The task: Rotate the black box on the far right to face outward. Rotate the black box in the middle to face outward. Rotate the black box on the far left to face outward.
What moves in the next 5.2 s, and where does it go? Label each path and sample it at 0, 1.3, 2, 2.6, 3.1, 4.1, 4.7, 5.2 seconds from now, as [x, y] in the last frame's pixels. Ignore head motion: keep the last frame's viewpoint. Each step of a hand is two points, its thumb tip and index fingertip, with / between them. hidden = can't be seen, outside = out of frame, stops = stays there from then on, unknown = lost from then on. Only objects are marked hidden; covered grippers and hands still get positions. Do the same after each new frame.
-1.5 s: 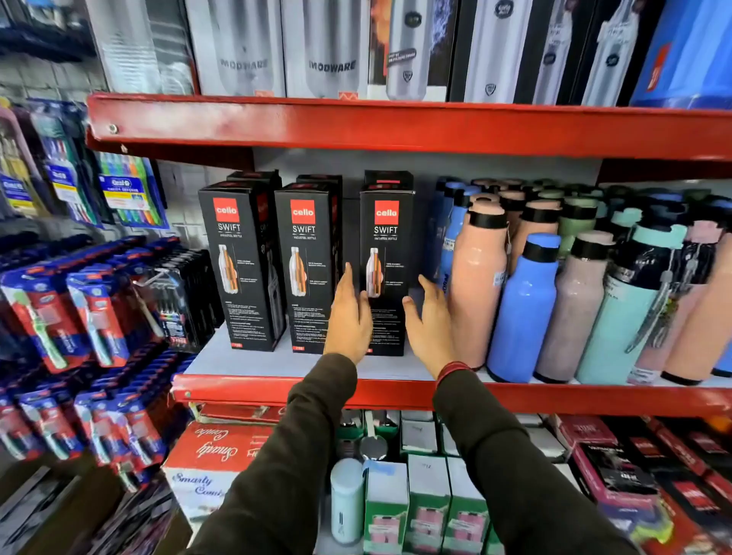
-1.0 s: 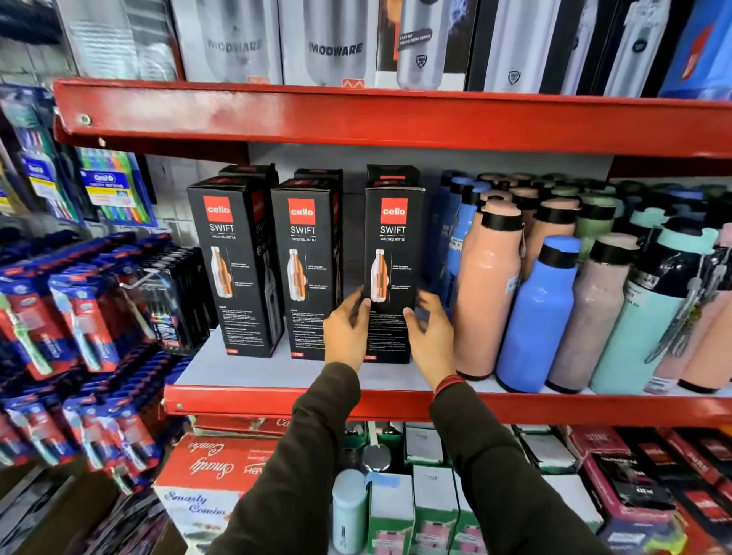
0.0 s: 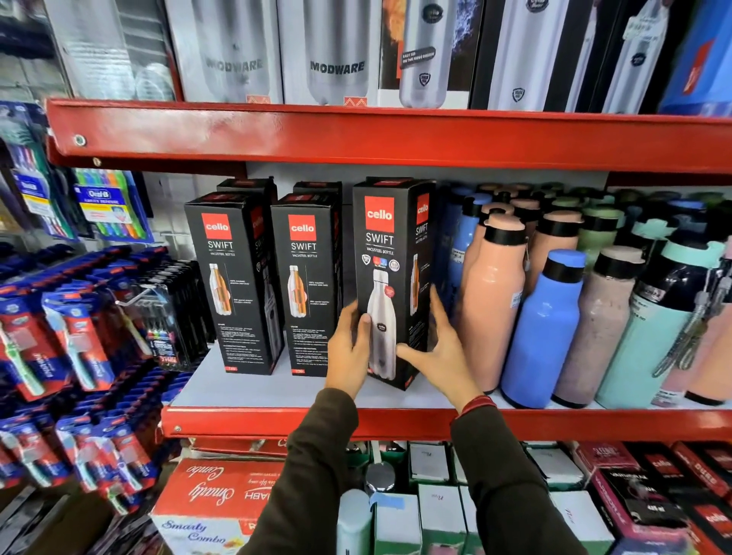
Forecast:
black Cello Swift bottle box: [308, 286] [308, 286] [308, 286] [319, 280] [322, 277] [315, 284] [302, 284] [302, 284]
left hand: [365, 317]/[360, 302] [368, 335]/[365, 308] [298, 325]/[280, 295] [284, 311]/[297, 314] [274, 323]/[276, 302] [288, 337]/[285, 316] [254, 331]/[249, 306] [212, 322]/[217, 303]
right hand: [395, 348]/[430, 288] [410, 343]/[418, 302] [341, 330]/[351, 302] [305, 347]/[330, 313] [296, 342]/[337, 307] [326, 334]/[341, 302] [305, 336]/[312, 308] [250, 344]/[266, 307]

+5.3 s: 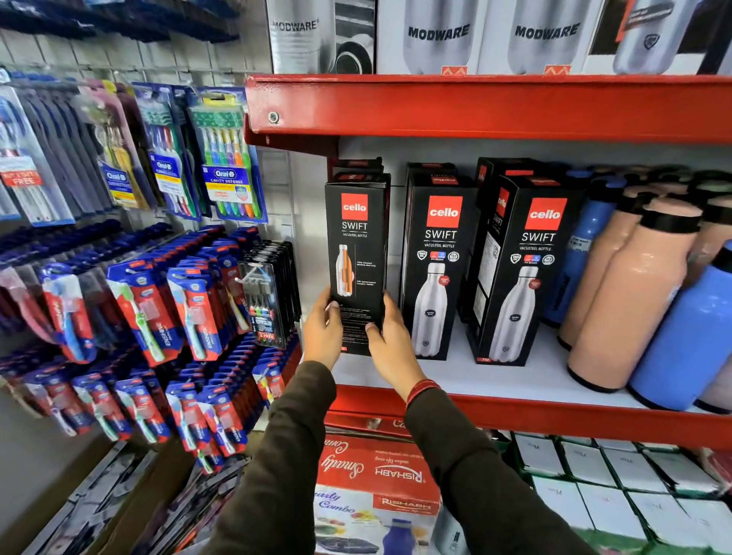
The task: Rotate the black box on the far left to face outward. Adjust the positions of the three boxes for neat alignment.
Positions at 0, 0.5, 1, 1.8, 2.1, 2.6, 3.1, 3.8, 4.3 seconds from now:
black Cello Swift bottle box: [357, 266] [364, 259] [347, 258] [351, 265] [349, 269] [343, 284] stops
left hand: [332, 305]/[335, 286] [304, 311]/[328, 290] [314, 300]/[314, 274] [329, 307]/[327, 285] [327, 311]/[324, 290] [321, 335]/[313, 311] [315, 343]/[305, 319] [413, 301]/[396, 274] [403, 302]/[399, 282]
right hand: [371, 326]/[383, 290] [329, 322]/[372, 288] [338, 317]/[379, 268] [367, 313]/[376, 283] [365, 310]/[373, 288] [361, 333]/[370, 308] [371, 339]/[381, 316] [452, 308]/[459, 291] [451, 310]/[452, 291]

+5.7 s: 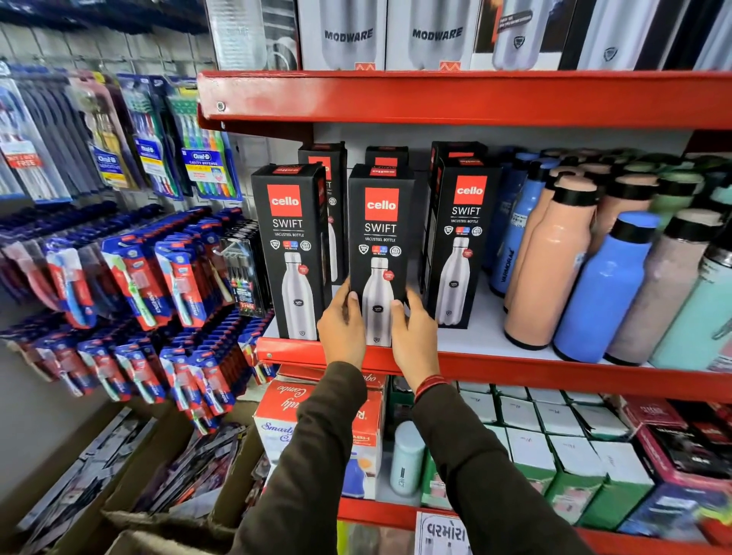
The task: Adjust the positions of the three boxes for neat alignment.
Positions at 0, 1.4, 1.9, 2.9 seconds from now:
black Cello Swift bottle box: [459, 244] [459, 244] [458, 247] [474, 264]
left hand: [351, 295]/[347, 281] [449, 281]/[430, 258] [434, 283]/[426, 277] [444, 309]/[437, 300]
right hand: [398, 300]/[406, 284] [475, 284]/[481, 267] [476, 286]/[480, 274] [495, 312]/[494, 296]

